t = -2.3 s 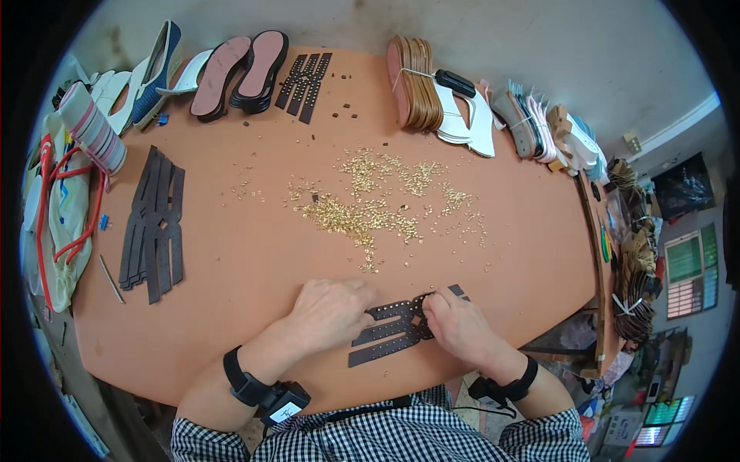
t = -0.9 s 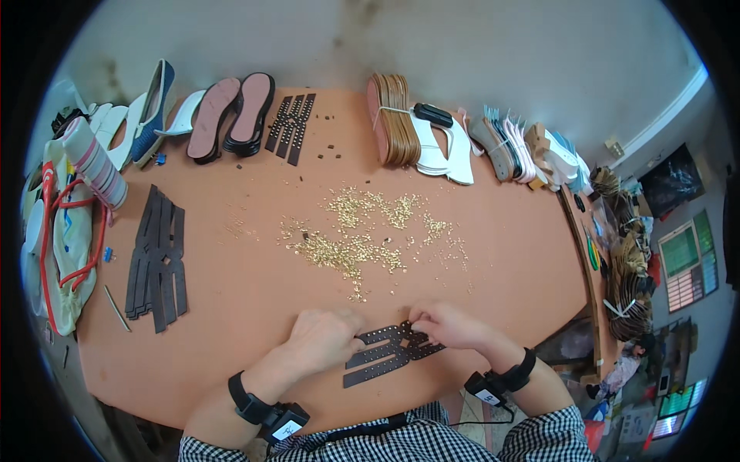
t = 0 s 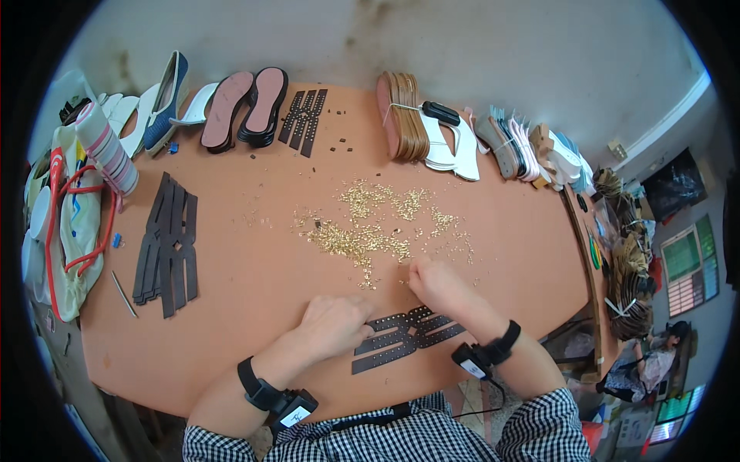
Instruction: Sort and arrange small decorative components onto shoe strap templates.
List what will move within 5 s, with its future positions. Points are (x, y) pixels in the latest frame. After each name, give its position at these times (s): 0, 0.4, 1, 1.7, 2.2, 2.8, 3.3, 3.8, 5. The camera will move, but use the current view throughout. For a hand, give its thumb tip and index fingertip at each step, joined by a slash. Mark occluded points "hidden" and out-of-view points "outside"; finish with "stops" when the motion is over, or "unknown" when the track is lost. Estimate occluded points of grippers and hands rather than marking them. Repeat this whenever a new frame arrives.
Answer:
right hand: (412, 270)/(415, 266) (423, 331)/(427, 324) (415, 331)/(422, 323) (419, 331)/(421, 324) (417, 334)/(424, 326) (419, 326)/(419, 317) (418, 325)/(418, 315) (437, 278)/(436, 275) (441, 253)/(445, 253)

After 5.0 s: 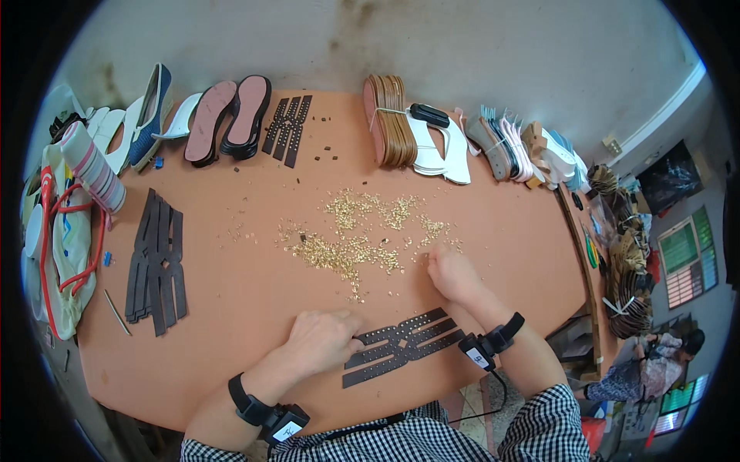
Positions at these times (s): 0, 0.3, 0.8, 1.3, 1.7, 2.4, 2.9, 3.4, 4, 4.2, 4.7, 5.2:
right hand: (433, 260)/(437, 259) (446, 317)/(448, 312) (439, 329)/(442, 324) stops

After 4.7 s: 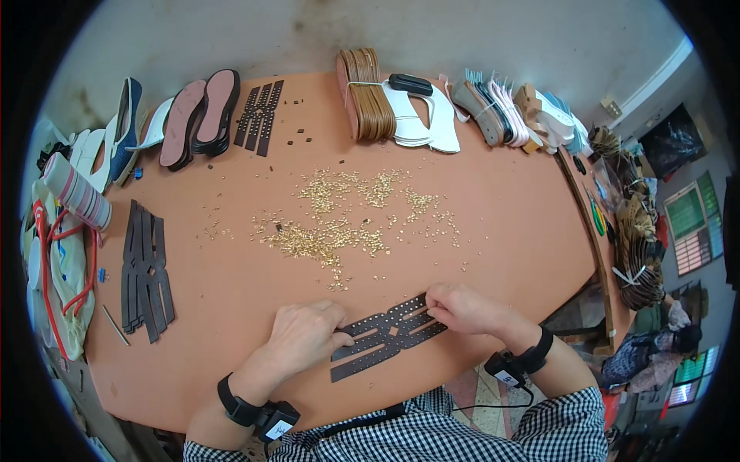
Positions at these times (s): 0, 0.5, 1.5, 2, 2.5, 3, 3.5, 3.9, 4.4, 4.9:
dark perforated shoe strap template: (393, 331) (394, 332) (394, 332) (390, 330) (374, 333) (375, 333) stops
left hand: (349, 340)/(333, 328) (350, 341)/(335, 328) (352, 341)/(338, 327) (346, 332)/(332, 331) (331, 325)/(326, 315) (336, 318)/(333, 304) (338, 333)/(337, 317) stops
right hand: (432, 310)/(435, 308) (433, 311)/(437, 309) (432, 309)/(436, 305) (436, 311)/(434, 297) (428, 325)/(428, 311) (408, 295)/(408, 288) (408, 293)/(412, 288) (429, 320)/(433, 314) (421, 326)/(425, 318) (418, 324)/(422, 316)

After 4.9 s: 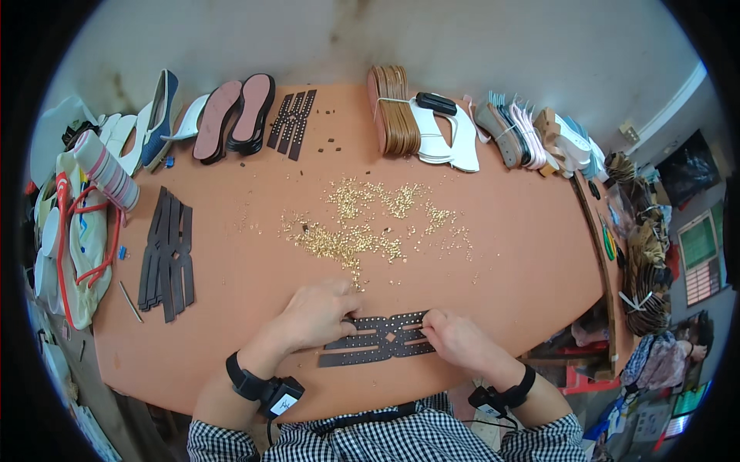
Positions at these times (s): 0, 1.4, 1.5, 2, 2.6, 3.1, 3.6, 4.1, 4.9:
right hand: (427, 331)/(431, 324) (422, 329)/(427, 329) (422, 329)/(426, 328) (422, 330)/(425, 330) (426, 325)/(425, 328) (427, 321)/(426, 327) (460, 286)/(461, 284) (451, 273)/(454, 272) (435, 330)/(438, 326)

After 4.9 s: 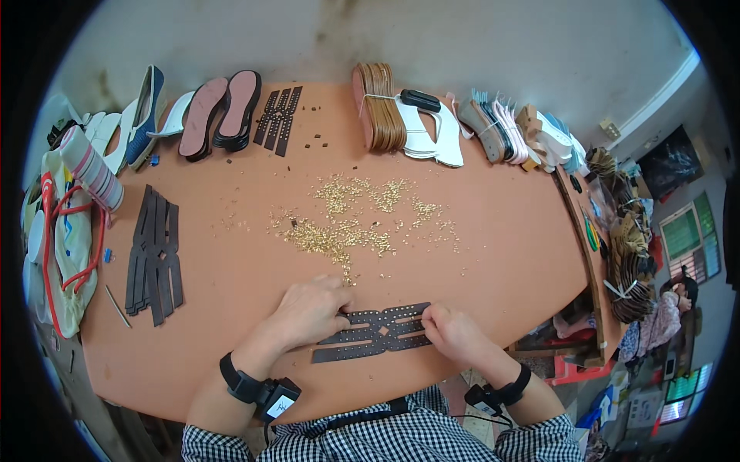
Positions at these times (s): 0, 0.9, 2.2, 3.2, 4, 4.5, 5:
right hand: (426, 322)/(428, 318) (422, 326)/(426, 320) (437, 291)/(439, 288) (423, 326)/(426, 320) stops

